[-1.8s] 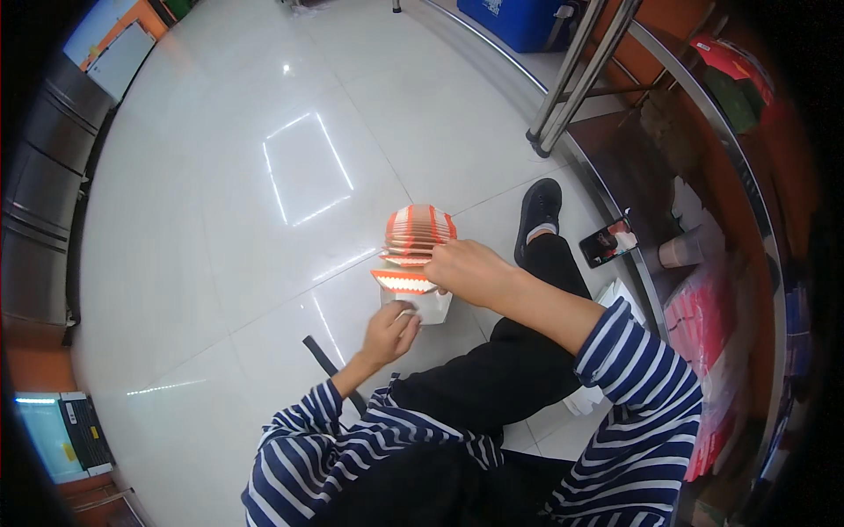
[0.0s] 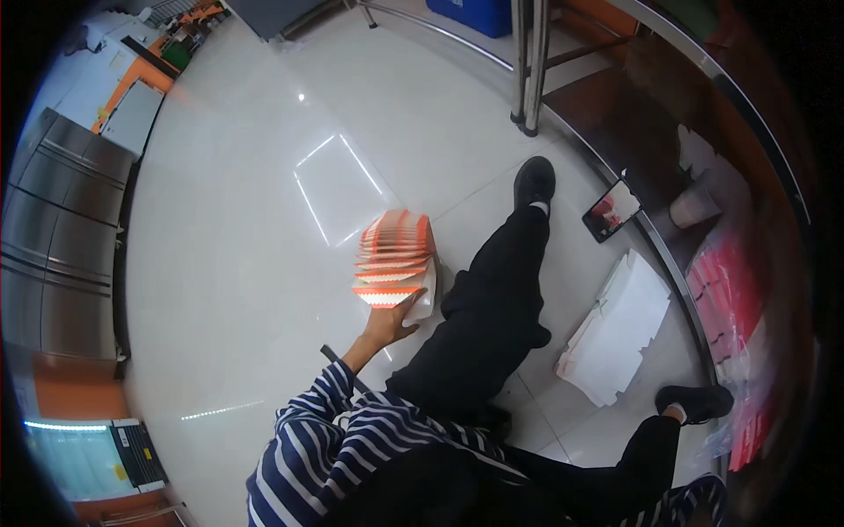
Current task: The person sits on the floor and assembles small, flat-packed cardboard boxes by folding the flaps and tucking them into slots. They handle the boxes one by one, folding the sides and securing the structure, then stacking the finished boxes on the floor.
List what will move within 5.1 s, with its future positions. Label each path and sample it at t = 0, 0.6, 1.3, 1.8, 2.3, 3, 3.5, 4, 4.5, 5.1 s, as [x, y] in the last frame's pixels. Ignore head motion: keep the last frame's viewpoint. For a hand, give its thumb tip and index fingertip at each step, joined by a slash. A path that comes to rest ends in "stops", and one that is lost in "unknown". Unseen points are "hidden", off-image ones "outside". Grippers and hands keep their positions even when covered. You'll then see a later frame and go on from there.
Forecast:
orange and white folded cardboard box: [394, 299] [390, 292] [490, 315] hidden hidden hidden hidden hidden hidden hidden
orange, green and yellow cardboard box with white inside: [617, 328] [617, 328] [617, 328] [617, 328] [617, 328] [617, 328] [635, 343] [716, 378] [695, 386] [738, 338]
left hand: [414, 331]/[422, 291] [415, 332]/[423, 285] [418, 397]/[411, 347] unknown
right hand: [721, 465]/[727, 445] [715, 508]/[728, 483] unknown

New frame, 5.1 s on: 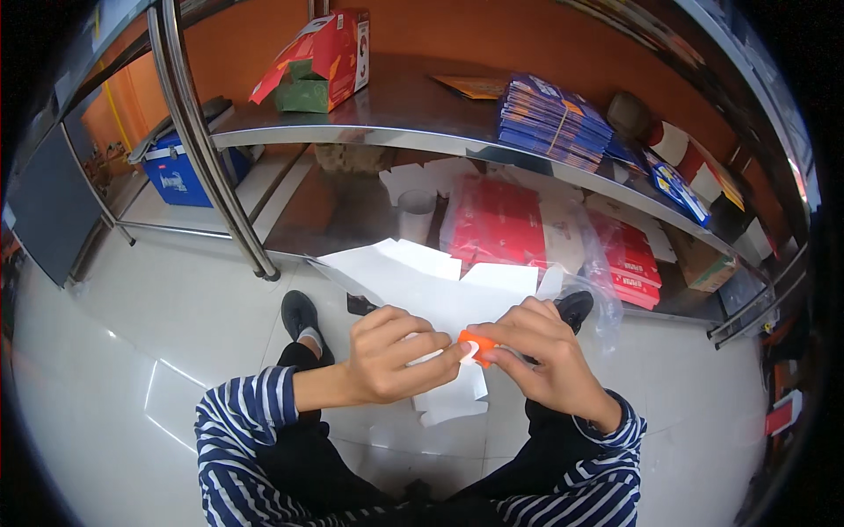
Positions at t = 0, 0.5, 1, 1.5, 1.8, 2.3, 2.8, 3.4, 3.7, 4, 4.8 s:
orange, green and yellow cardboard box with white inside: [448, 298] [448, 299] [443, 305] [438, 294] [435, 292] [410, 278] [404, 266] [403, 321] [405, 313] [398, 312] [375, 298]
left hand: [451, 351]/[461, 348] [456, 358]/[460, 349] [456, 361]/[474, 318] [459, 358]/[471, 336] [457, 355]/[467, 347] [442, 349]/[460, 340] [434, 341]/[453, 330] [439, 390]/[484, 383] [439, 390]/[488, 383] [429, 385]/[489, 382] [432, 363]/[496, 361]
right hand: [493, 356]/[478, 334] [484, 363]/[474, 344] [474, 368]/[472, 335] [477, 358]/[478, 340] [474, 361]/[476, 346] [520, 340]/[553, 288] [574, 367]/[565, 263] [532, 393]/[521, 298] [528, 400]/[519, 306] [518, 399]/[519, 310] [504, 367]/[508, 313]

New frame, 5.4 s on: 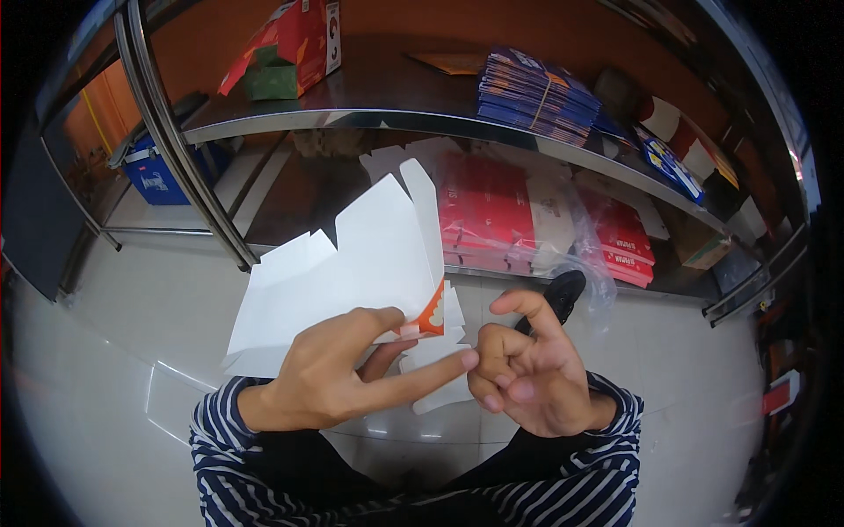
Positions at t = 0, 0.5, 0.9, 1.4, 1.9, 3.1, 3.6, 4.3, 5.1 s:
orange, green and yellow cardboard box with white inside: [350, 281] [365, 274] [374, 276] [384, 274] [393, 285] [420, 271] [440, 320] [399, 331] [478, 282]
left hand: [388, 350]/[451, 357] [398, 356]/[458, 366] [373, 349]/[420, 340] [369, 347]/[412, 337] [376, 350]/[413, 340] [422, 364]/[431, 353] [441, 328]/[440, 318] [433, 299]/[438, 297] [403, 257]/[424, 227]
right hand: [516, 386]/[494, 295] [499, 378]/[484, 299] [495, 360]/[482, 311] [489, 374]/[498, 348] [491, 371]/[527, 328] [459, 371]/[454, 349] [468, 338]/[467, 316] [480, 291]/[481, 259] [534, 250]/[528, 232]

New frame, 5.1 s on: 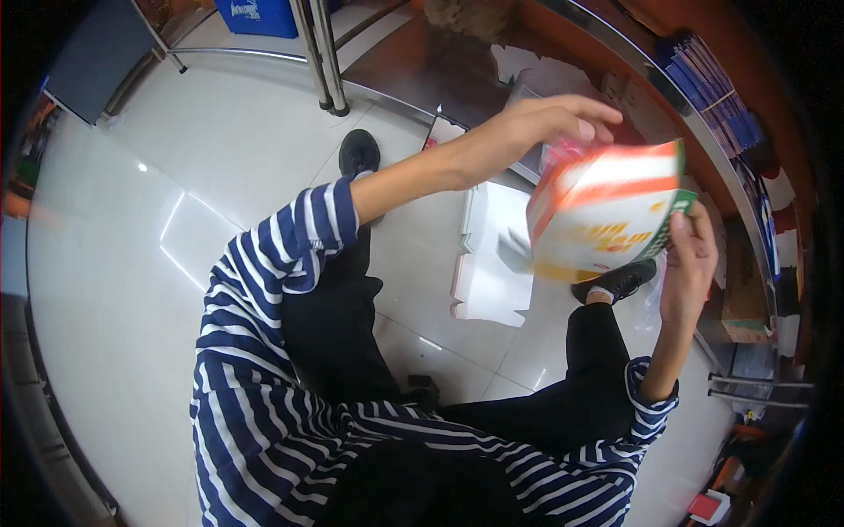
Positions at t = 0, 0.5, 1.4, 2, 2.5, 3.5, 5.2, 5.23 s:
orange, green and yellow cardboard box with white inside: [607, 215] [574, 209] [641, 201] [594, 196] [583, 213] [535, 231] [503, 203] [507, 202]
left hand: [596, 147]/[611, 132] [590, 179]/[588, 170] [567, 268]/[626, 249] [553, 261]/[580, 239] [531, 203]/[537, 190] [531, 231]/[524, 228] [520, 271]/[522, 262] [522, 269]/[524, 259]
right hand: [673, 217]/[670, 197] [619, 217]/[625, 204] [606, 282]/[620, 274] [575, 246]/[608, 216] [624, 254]/[636, 235] [581, 272]/[582, 258] [539, 263]/[561, 222] [539, 263]/[561, 216]

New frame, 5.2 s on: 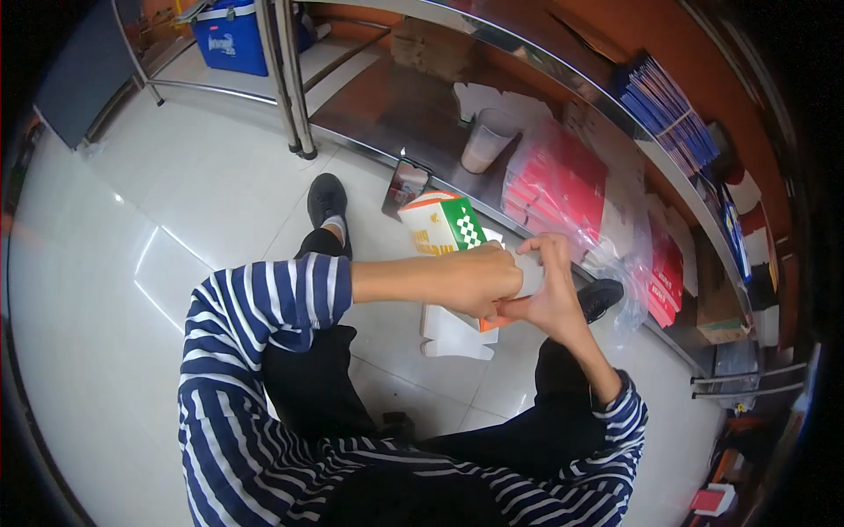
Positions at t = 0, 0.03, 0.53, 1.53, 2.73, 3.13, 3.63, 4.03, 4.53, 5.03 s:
orange, green and yellow cardboard box with white inside: [464, 246] [468, 245] [562, 185] [537, 256] [542, 224] [546, 218] [540, 210] [518, 261] [507, 255] [547, 220]
left hand: [483, 310]/[485, 301] [484, 308]/[486, 298] [487, 239]/[484, 224] [510, 276]/[521, 271] [519, 265]/[519, 254] [526, 259]/[533, 238] [521, 250]/[526, 240] [498, 279]/[509, 233] [506, 232]/[508, 221] [520, 233]/[522, 212]
right hand: [502, 301]/[521, 261] [501, 301]/[521, 255] [606, 247]/[611, 218] [542, 267]/[544, 250] [538, 271]/[540, 222] [544, 266]/[554, 217] [548, 261]/[548, 220] [527, 277]/[523, 250] [541, 264]/[541, 242] [549, 252]/[559, 247]

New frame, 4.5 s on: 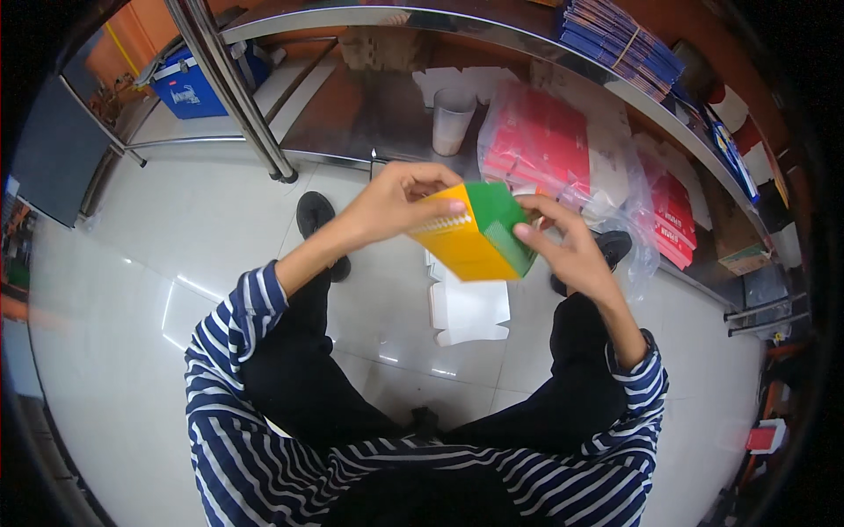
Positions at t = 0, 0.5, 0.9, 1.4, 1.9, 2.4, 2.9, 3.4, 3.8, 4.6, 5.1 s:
orange, green and yellow cardboard box with white inside: [477, 231] [507, 186] [512, 168] [495, 208] [466, 230] [468, 207] [464, 158] [466, 157] [466, 164] [508, 255] [456, 258]
left hand: [465, 208]/[469, 197] [480, 205]/[481, 184] [487, 227]/[498, 204] [464, 218]/[476, 157] [473, 210]/[474, 193] [481, 217]/[480, 200] [475, 225]/[469, 215] [479, 227]/[474, 218] [474, 234]/[492, 216] [467, 316]/[483, 304] [465, 188]/[451, 180]
right hand: [517, 231]/[513, 209] [518, 217]/[525, 210] [522, 227]/[523, 223] [539, 213]/[541, 182] [524, 217]/[519, 190] [524, 188]/[524, 184] [507, 217]/[500, 194] [506, 235]/[500, 204] [502, 245]/[491, 222] [527, 190]/[518, 187] [511, 209]/[505, 197]

